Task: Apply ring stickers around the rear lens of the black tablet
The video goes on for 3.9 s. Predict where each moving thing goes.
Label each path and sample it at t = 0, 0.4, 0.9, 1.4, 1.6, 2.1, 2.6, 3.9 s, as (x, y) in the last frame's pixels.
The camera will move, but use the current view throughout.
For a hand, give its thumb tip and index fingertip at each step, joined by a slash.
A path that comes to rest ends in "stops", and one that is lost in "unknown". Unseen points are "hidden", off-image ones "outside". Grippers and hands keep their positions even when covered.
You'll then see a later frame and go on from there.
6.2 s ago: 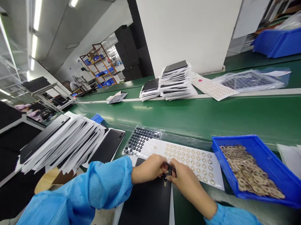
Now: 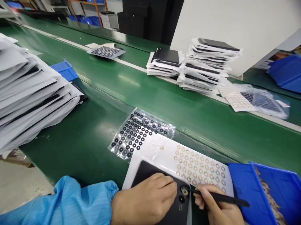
black tweezers: (220, 198) (218, 196) (217, 198) (221, 204) (225, 207) (228, 213) (211, 201) (191, 182)
black tablet on white foam sheet: (158, 203) (158, 204) (157, 204) (156, 204) (156, 205) (157, 205) (153, 215) (148, 203)
gold ring sticker: (184, 191) (183, 190) (183, 190) (184, 190) (185, 190) (186, 191) (183, 191) (145, 202)
left hand: (172, 201)/(175, 196) (173, 200)/(175, 196) (173, 201)/(181, 192) (177, 208)/(187, 194) (179, 208)/(187, 192) (171, 207)/(182, 194) (174, 207)/(185, 194) (120, 153)/(127, 150)
right hand: (199, 187)/(196, 192) (196, 186)/(194, 192) (196, 186)/(194, 194) (199, 190)/(195, 195) (203, 192)/(198, 192) (209, 203)/(203, 208) (196, 194)/(192, 190) (175, 175)/(173, 172)

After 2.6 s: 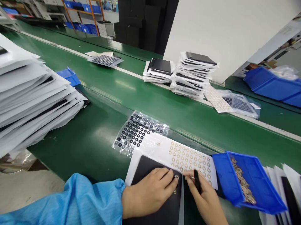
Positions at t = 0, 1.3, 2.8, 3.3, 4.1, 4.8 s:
black tweezers: (197, 181) (181, 166) (176, 158) (185, 170) (188, 174) (187, 178)
black tablet on white foam sheet: (153, 199) (149, 188) (149, 188) (150, 192) (150, 203) (150, 213)
gold ring sticker: (177, 178) (146, 189) (146, 189) (146, 189) (146, 189) hidden
small black lens ring: hidden hidden (163, 165) (175, 176) (177, 178) hidden
left hand: (169, 189)/(178, 178) (123, 149)/(129, 146) (120, 159)/(128, 152) (130, 190)/(142, 182) (135, 192)/(145, 187) (174, 176)/(173, 180)
right hand: (186, 177)/(183, 175) (170, 162)/(168, 161) (162, 163)/(168, 168) (174, 175)/(181, 182) (177, 180)/(182, 181) (180, 187)/(182, 182)

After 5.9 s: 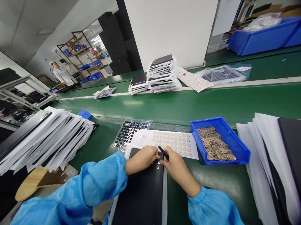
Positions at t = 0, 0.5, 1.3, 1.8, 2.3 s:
black tweezers: (164, 153) (164, 153) (165, 154) (168, 159) (168, 180)
black tablet on white foam sheet: (141, 189) (141, 189) (139, 191) (138, 191) (135, 189)
left hand: (156, 156)/(156, 160) (157, 154)/(156, 157) (156, 155)/(157, 157) (156, 155)/(156, 157) (143, 147)/(145, 149)
right hand: (163, 162)/(163, 158) (163, 162)/(163, 158) (162, 162)/(163, 159) (162, 164)/(163, 158) (163, 179)/(166, 188)

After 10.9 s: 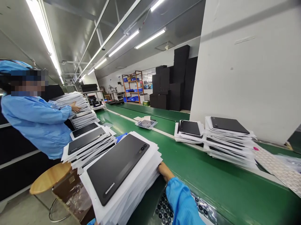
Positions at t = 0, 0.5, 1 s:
black tweezers: (151, 186) (154, 183) (158, 179)

